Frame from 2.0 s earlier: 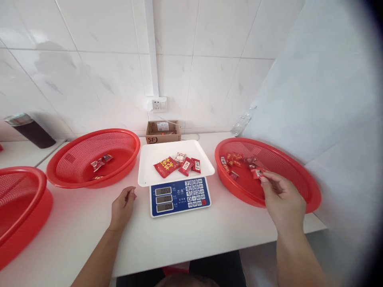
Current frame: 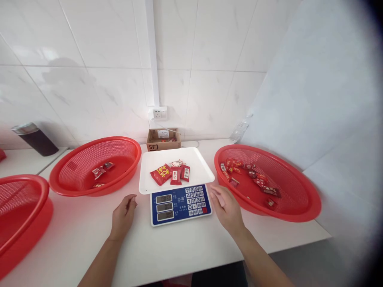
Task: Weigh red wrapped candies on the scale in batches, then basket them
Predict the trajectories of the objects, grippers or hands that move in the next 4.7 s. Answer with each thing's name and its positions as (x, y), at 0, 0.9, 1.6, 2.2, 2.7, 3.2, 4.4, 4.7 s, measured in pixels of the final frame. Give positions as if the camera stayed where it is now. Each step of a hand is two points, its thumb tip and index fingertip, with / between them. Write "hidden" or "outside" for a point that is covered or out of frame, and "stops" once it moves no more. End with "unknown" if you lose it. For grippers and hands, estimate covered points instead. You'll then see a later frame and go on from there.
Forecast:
red plastic basket: (96, 166) (96, 166) (81, 153) outside stops
red plastic basket: (19, 217) (19, 217) (19, 217) (30, 223) (40, 229) (62, 226) (57, 213) (57, 213)
left hand: (134, 200)/(135, 198) (133, 195)/(134, 187) (97, 180)/(91, 172) unknown
right hand: (212, 195)/(209, 188) (219, 206)/(217, 202) stops

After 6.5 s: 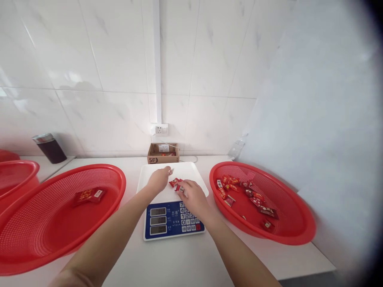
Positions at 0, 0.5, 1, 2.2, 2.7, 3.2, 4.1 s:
small red candy with white label: (174, 183) (174, 183) (165, 177) hidden hidden (105, 198) (105, 198)
red candy with long white label: (180, 188) (184, 184) (194, 183) (220, 183) stops
white patterned candy: (171, 171) (94, 206) stops
orange-red wrapped candy: hidden hidden hidden hidden hidden (223, 167) (162, 185)
gold-edged candy with round logo: hidden hidden hidden hidden hidden (224, 183) (187, 187)
left hand: (166, 173)/(170, 171) (159, 184)/(162, 179) (162, 174)/(165, 174) unknown
right hand: (179, 190)/(176, 184) (182, 185)/(177, 183) (198, 179)/(195, 175) (224, 186)/(220, 178) unknown

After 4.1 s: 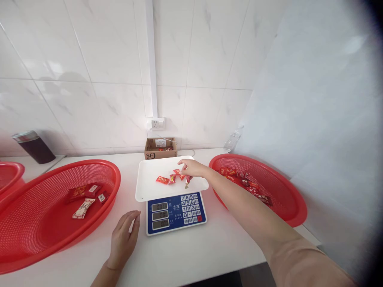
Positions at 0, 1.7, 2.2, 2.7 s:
right hand: (179, 175)/(177, 165) (238, 184)/(234, 178) (231, 196)/(221, 186) unknown

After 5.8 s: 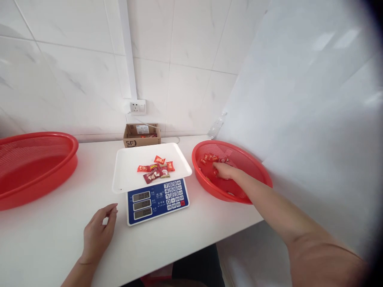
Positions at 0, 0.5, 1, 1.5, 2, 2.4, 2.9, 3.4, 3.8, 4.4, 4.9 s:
red candy with gold print: (216, 169) (166, 161) (161, 169) (161, 169) (161, 169) (161, 169) (163, 163) (161, 159) (213, 159) hidden hidden
red candy with white dots: hidden hidden hidden hidden hidden hidden (229, 176) (229, 176) (229, 176) (229, 176) (223, 168)
right hand: (213, 171)/(212, 168) (165, 167)/(161, 162) (166, 158)/(164, 152) (210, 166)/(210, 164) (218, 169)/(218, 166) (218, 169)/(218, 167) (161, 170)/(161, 163) (160, 165)/(161, 155) (212, 163)/(211, 159) unknown

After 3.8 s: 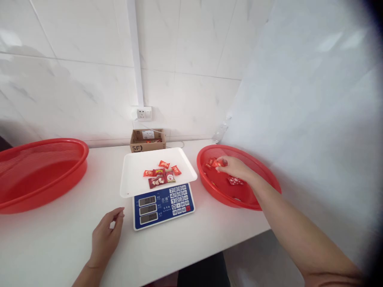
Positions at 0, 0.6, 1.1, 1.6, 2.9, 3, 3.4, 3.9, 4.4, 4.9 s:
red plastic basket: (39, 173) (39, 173) (39, 173) (39, 173) (39, 173) (39, 173) (39, 173) (25, 174) (54, 198) (51, 202)
red candy with white dots: (235, 181) (235, 181) (229, 173) (182, 163) (166, 168) stops
left hand: (122, 215)/(122, 210) (123, 214)/(123, 210) (124, 214)/(124, 209) (122, 214)/(123, 210) (121, 214)/(121, 210) (120, 214)/(121, 210) (117, 211)/(116, 207) (61, 184)/(54, 182) (113, 204)/(109, 193) (163, 181)/(160, 161)

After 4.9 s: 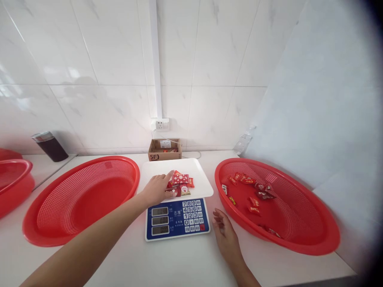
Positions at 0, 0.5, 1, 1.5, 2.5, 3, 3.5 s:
orange-red wrapped candy: (191, 182) (191, 182) (191, 182) (191, 182) (191, 182) (191, 182) (181, 181)
long maroon candy: (172, 191) (169, 190) (165, 189) (158, 183) (114, 187) stops
red candy with white dots: (181, 179) (181, 179) (181, 179) (181, 179) (174, 176) (121, 196) (121, 196)
left hand: (176, 192)/(174, 171) (171, 194)/(172, 174) (168, 190)/(163, 176) (157, 185)/(157, 180) (167, 177)/(171, 178) (117, 196)/(117, 188) (102, 230)/(103, 221)
right hand: (214, 219)/(214, 211) (213, 220)/(213, 212) (212, 219)/(213, 212) (213, 220)/(213, 213) (213, 220)/(212, 213) (203, 208)/(202, 196) (174, 181)/(174, 176)

